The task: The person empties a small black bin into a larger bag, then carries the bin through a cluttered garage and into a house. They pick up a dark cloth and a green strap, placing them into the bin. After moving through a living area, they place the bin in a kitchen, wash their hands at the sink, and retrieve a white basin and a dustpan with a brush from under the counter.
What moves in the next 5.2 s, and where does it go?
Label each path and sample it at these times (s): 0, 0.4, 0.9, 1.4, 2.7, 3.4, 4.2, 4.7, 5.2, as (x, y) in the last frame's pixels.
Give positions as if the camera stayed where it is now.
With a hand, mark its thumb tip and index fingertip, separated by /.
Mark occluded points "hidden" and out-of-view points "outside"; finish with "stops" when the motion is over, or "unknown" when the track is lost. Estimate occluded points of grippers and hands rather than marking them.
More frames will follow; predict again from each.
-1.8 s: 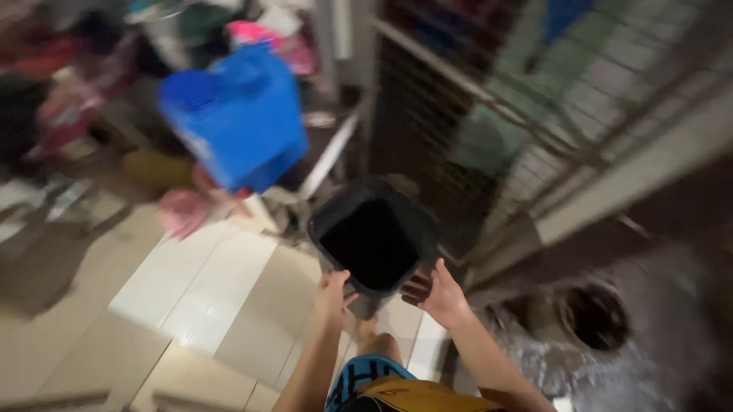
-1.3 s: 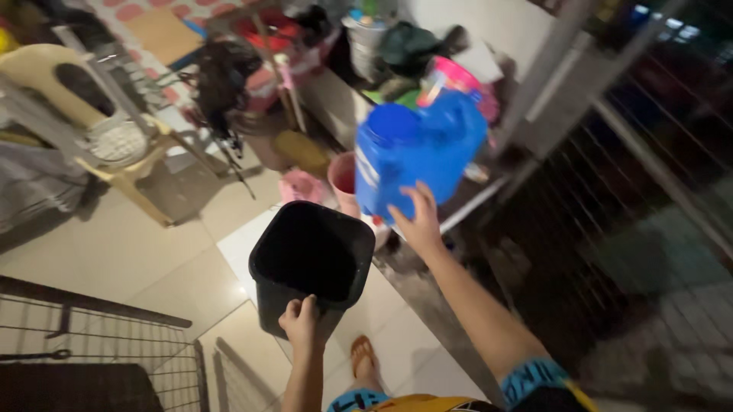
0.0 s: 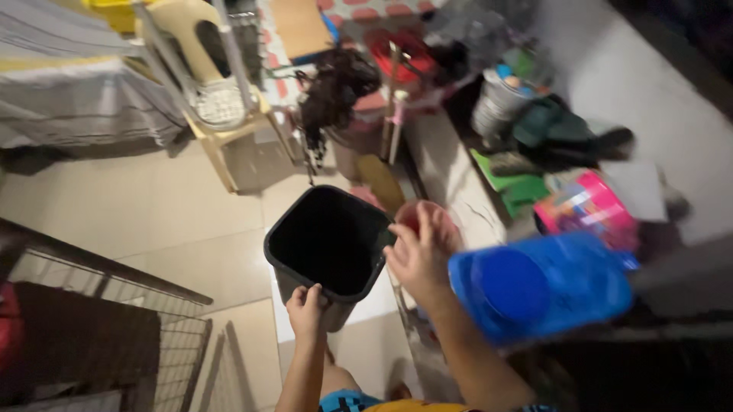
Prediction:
small black bin: (328, 250) (264, 190) (236, 129) (239, 93) (291, 170) (356, 334) outside outside outside
dark woven rag cloth: (334, 94) (334, 94) (334, 94) (334, 102) (353, 261) outside outside stops
left hand: (316, 285)/(317, 294) (252, 213)/(251, 219) (232, 149)/(235, 157) (231, 112)/(232, 116) (271, 175)/(265, 180) (323, 332)/(320, 330) outside outside outside
right hand: (388, 250)/(394, 227) (317, 175)/(325, 164) (342, 84)/(345, 82) (342, 60)/(354, 52) (339, 214)/(350, 217) outside outside outside outside

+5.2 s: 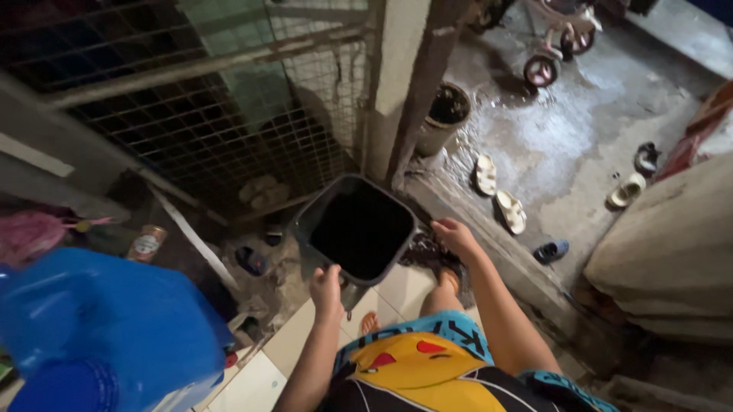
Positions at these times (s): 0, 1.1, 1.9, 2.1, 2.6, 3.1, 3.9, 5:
small black bin: (355, 235) outside outside outside outside outside outside outside
left hand: (337, 268)/(331, 279) outside outside outside outside outside outside outside
right hand: (434, 225)/(432, 227) outside outside outside outside outside outside outside

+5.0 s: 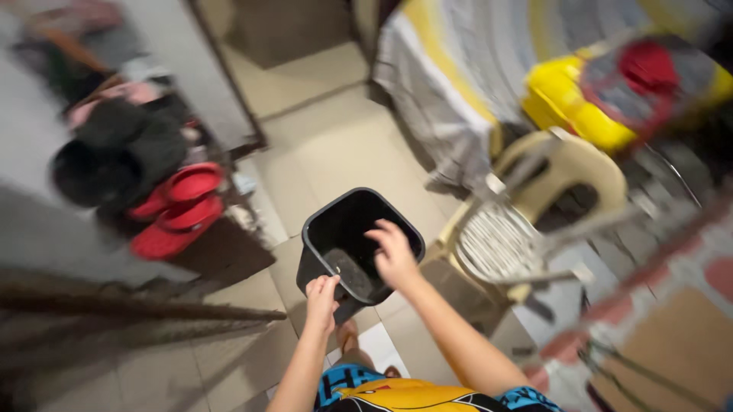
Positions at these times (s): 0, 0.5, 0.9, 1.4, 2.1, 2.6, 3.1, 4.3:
small black bin: (357, 250) (283, 249) (269, 269) outside outside outside outside outside
metal wire mesh gate: (114, 315) (114, 315) outside outside outside outside outside outside
left hand: (332, 278)/(332, 287) (254, 291)/(258, 279) (263, 317)/(266, 312) outside outside outside outside outside
right hand: (384, 253)/(370, 235) (210, 281)/(155, 271) (203, 322)/(144, 319) outside outside outside outside outside

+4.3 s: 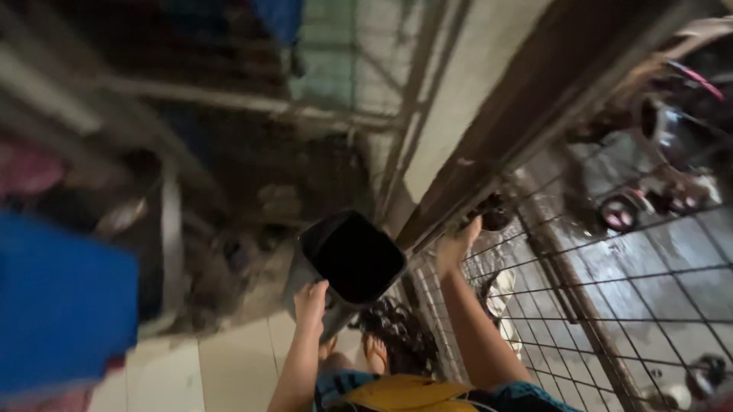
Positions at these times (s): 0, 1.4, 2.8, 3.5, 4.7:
small black bin: (346, 265) outside hidden hidden hidden
left hand: (325, 282)/(323, 287) outside unknown
right hand: (457, 220)/(468, 213) outside unknown

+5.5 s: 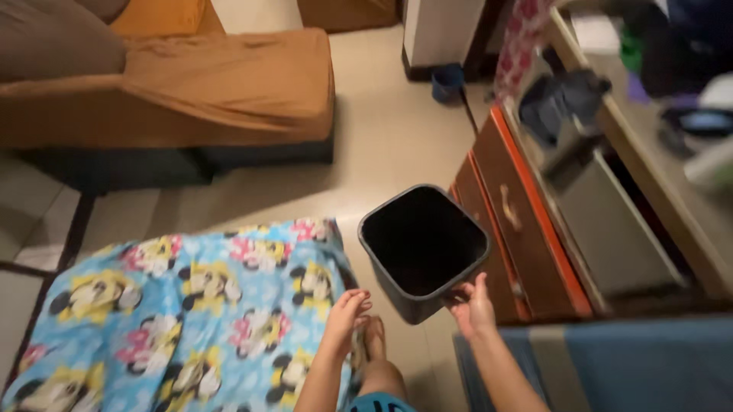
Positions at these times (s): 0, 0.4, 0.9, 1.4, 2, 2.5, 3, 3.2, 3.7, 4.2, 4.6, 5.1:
small black bin: (421, 248) (398, 142) (387, 33) outside outside outside outside outside outside outside outside outside
left hand: (359, 297)/(364, 294) (352, 164)/(356, 165) (356, 52)/(360, 56) outside outside outside outside outside outside outside outside outside
right hand: (484, 277)/(455, 289) (452, 156)/(425, 163) (428, 31)/(412, 44) outside outside outside outside outside outside outside outside outside

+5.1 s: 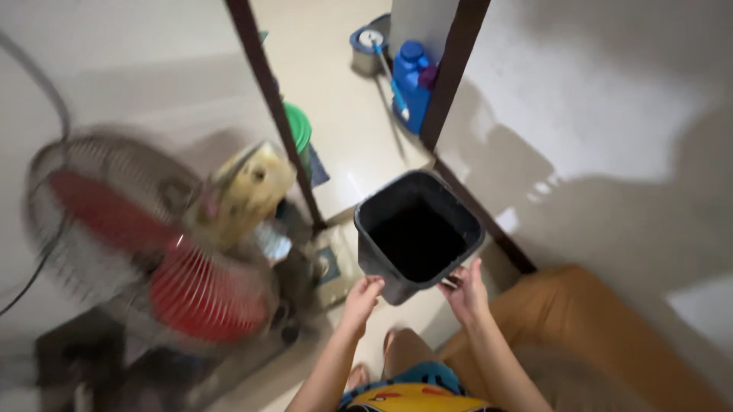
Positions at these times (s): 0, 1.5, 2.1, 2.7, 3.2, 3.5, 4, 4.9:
small black bin: (418, 233) outside outside outside outside outside outside outside
left hand: (380, 282)/(381, 280) outside outside outside outside outside outside outside
right hand: (479, 262)/(453, 273) outside outside outside outside outside outside outside

